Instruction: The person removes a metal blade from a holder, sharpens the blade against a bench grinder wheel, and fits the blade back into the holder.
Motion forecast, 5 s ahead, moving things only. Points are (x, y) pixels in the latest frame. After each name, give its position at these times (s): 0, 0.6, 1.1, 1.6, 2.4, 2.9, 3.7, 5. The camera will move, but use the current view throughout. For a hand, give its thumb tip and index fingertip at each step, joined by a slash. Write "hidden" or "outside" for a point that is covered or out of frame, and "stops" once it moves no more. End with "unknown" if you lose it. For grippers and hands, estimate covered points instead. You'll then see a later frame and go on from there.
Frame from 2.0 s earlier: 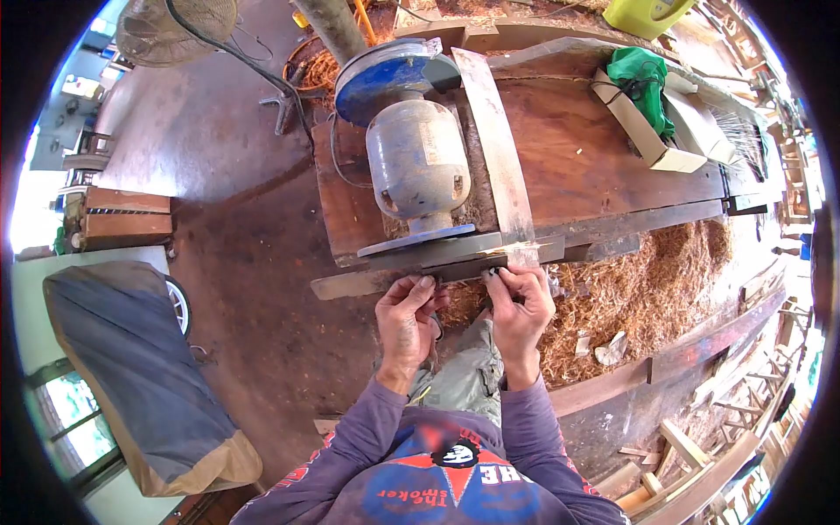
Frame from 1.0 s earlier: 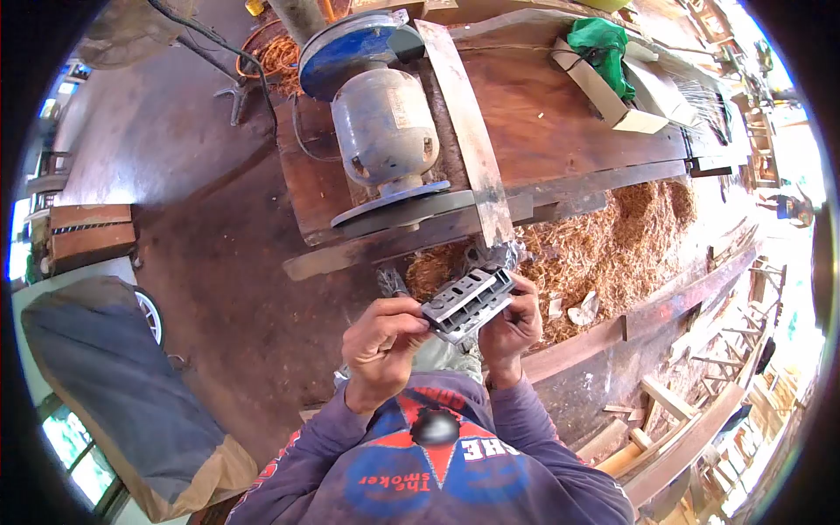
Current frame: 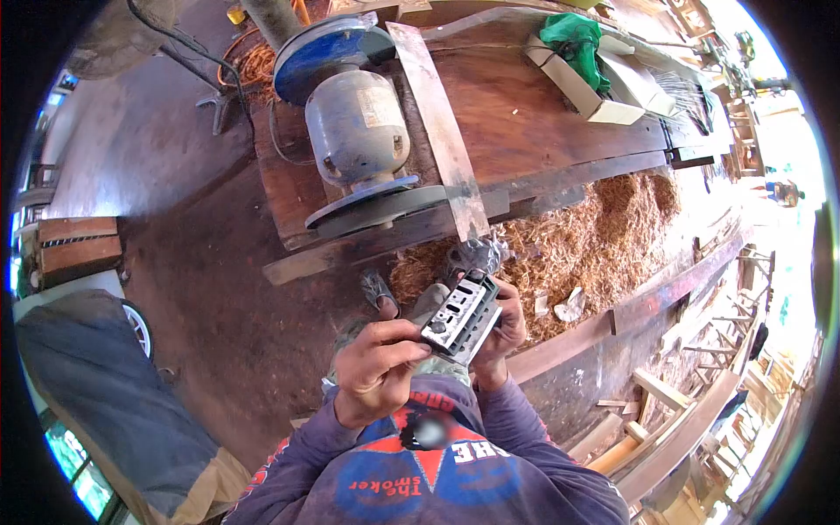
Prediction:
metal blade holder with clamped planer blades: (461, 316) (470, 327) (454, 328) (489, 336) (417, 290) (392, 237) stops
left hand: (419, 352)/(421, 350) (431, 362)/(432, 360) (412, 358)/(406, 357) (453, 354)/(448, 344) (394, 314)/(387, 307) (372, 253)/(365, 247) (371, 246)/(363, 240) (370, 245)/(363, 239)
right hand: (467, 302)/(480, 303) (477, 312)/(490, 310) (474, 317)/(490, 321) (507, 340)/(522, 326) (437, 292)/(448, 279) (410, 237)/(420, 224) (410, 231)/(423, 219) (406, 230)/(421, 221)

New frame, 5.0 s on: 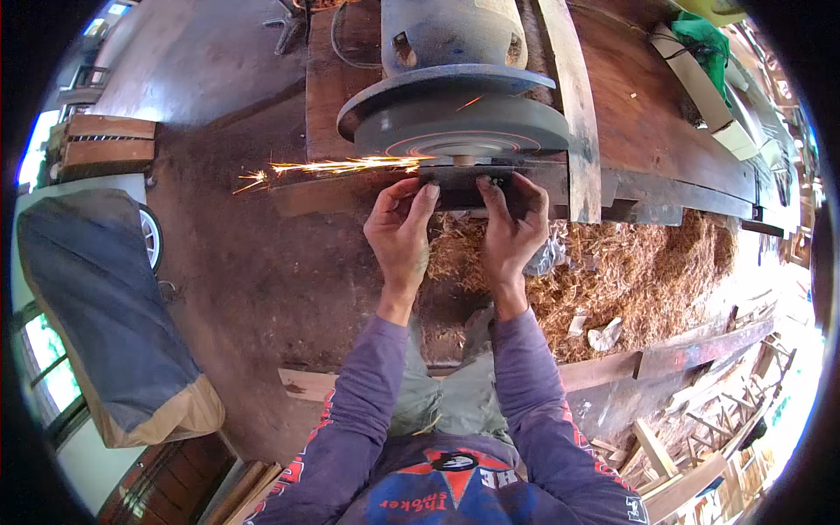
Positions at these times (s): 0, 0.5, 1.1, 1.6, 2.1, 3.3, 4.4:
metal blade holder with clamped planer blades: (466, 186) (473, 186) (480, 187) (488, 187) (478, 187) (477, 186) (488, 186)
left hand: (428, 190)/(420, 180) (436, 189)/(428, 181) (444, 189)/(438, 180) (454, 189)/(447, 180) (442, 189)/(434, 180) (440, 189)/(435, 181) (451, 189)/(444, 180)
right hand: (485, 184)/(508, 178) (496, 184)/(516, 177) (501, 184)/(521, 177) (510, 183)/(527, 175) (500, 184)/(521, 177) (500, 183)/(518, 176) (508, 184)/(527, 176)

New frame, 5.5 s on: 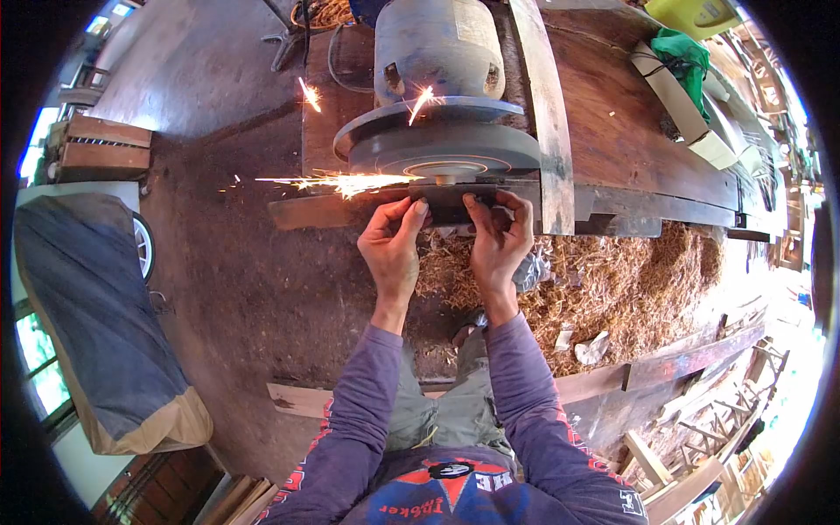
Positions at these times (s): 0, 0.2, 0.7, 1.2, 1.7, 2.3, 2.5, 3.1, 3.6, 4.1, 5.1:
metal blade holder with clamped planer blades: (453, 203) (457, 204) (475, 204) (482, 206) (452, 204) (435, 205) (434, 203) (464, 203) (479, 204) (498, 294) (535, 384)
left hand: (419, 206)/(415, 198) (424, 207)/(418, 198) (441, 204)/(435, 197) (449, 206)/(443, 199) (419, 206)/(414, 199) (400, 207)/(395, 200) (401, 207)/(397, 200) (431, 206)/(426, 199) (446, 206)/(440, 200) (457, 311)/(447, 307) (493, 427)/(499, 437)
right hand: (470, 202)/(493, 197) (477, 200)/(498, 193) (494, 201)/(511, 192) (501, 201)/(518, 193) (471, 203)/(492, 193) (452, 202)/(480, 198) (452, 202)/(477, 199) (485, 203)/(501, 195) (502, 201)/(515, 194) (517, 293)/(539, 279) (559, 360)/(562, 326)

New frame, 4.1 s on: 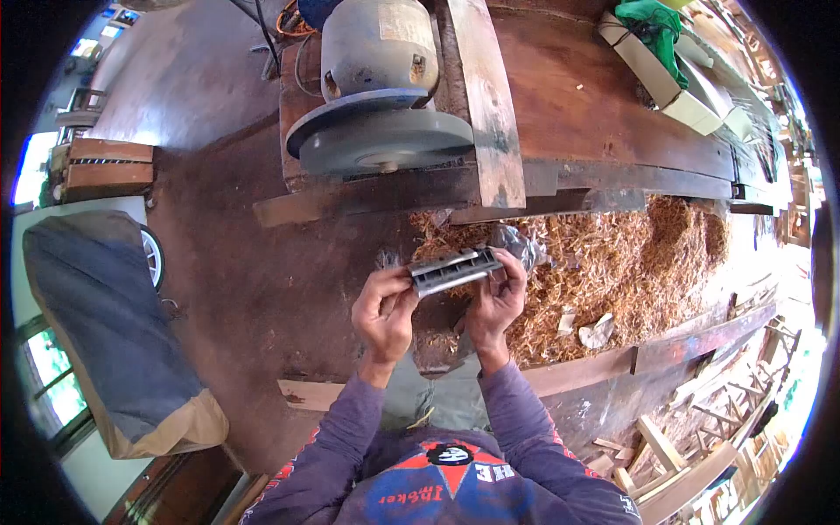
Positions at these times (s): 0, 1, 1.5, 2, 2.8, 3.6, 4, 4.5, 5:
metal blade holder with clamped planer blades: (455, 270) (476, 354) (482, 373) (490, 357) (491, 344) (504, 352) (506, 362) (513, 357) (509, 366)
left hand: (416, 288)/(404, 284) (436, 397)/(435, 405) (447, 424)/(443, 431) (467, 412)/(462, 414) (476, 400)/(471, 401) (465, 409)/(461, 411) (455, 420)/(464, 427) (465, 418)/(472, 422) (460, 422)/(465, 428)
right hand: (478, 269)/(497, 254) (507, 331)/(508, 297) (482, 356)/(502, 306) (475, 343)/(482, 306) (489, 333)/(493, 303) (519, 322)/(523, 290) (536, 325)/(528, 285) (512, 331)/(529, 280) (534, 330)/(531, 288)

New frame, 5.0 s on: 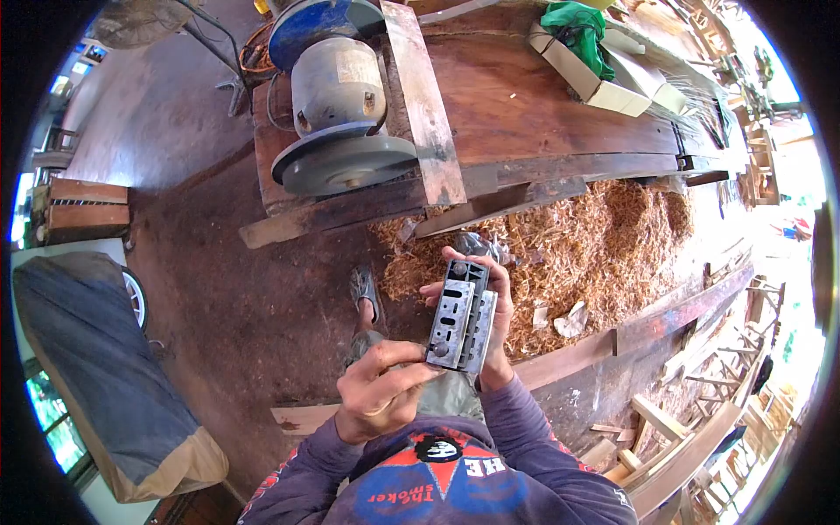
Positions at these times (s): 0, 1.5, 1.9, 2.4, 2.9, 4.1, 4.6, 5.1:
metal blade holder with clamped planer blades: (461, 316) (447, 320) (450, 318) (451, 314) (437, 309) (366, 204) (355, 204) (353, 204)
left hand: (431, 372)/(433, 370) (425, 377)/(420, 375) (426, 373)/(426, 371) (426, 368)/(425, 364) (418, 357)/(409, 356) (335, 216)/(338, 215) (324, 214)/(326, 212) (323, 210)/(326, 209)
right hand: (476, 286)/(469, 256) (437, 305)/(454, 261) (443, 303)/(456, 260) (446, 298)/(456, 259) (444, 288)/(447, 258) (382, 208)/(398, 198) (370, 205)/(386, 196) (369, 201)/(386, 192)

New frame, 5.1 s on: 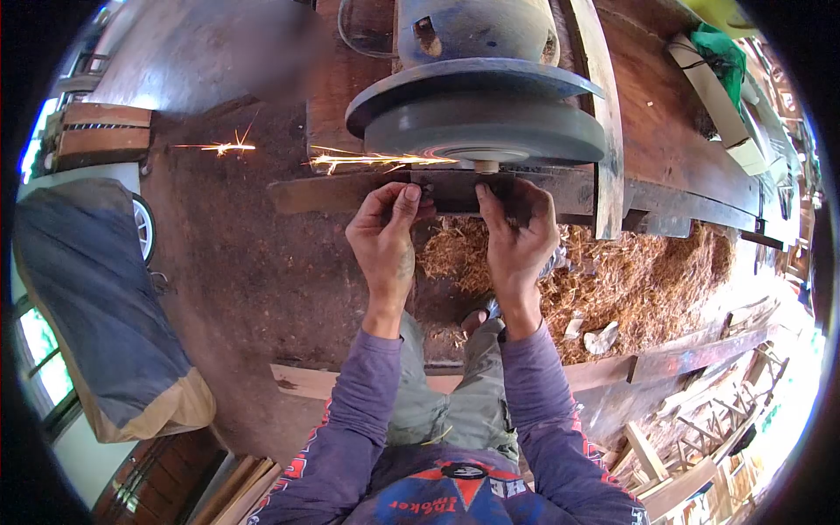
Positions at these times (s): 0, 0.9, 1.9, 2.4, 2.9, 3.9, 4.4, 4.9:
metal blade holder with clamped planer blades: (459, 190) (484, 191) (501, 194) (527, 195) (531, 318) (516, 318) (515, 301) (512, 290)
left hand: (412, 190)/(413, 186) (431, 184)/(432, 182) (450, 186)/(450, 184) (476, 200)/(473, 194) (475, 340)/(470, 343) (469, 357)/(465, 359) (467, 347)/(470, 350) (466, 328)/(460, 323)
right hand: (484, 192)/(510, 185) (504, 191)/(531, 187) (521, 189)/(543, 189) (550, 199)/(564, 198) (545, 309)/(581, 287) (532, 307)/(556, 275) (522, 292)/(545, 259) (531, 279)/(556, 250)

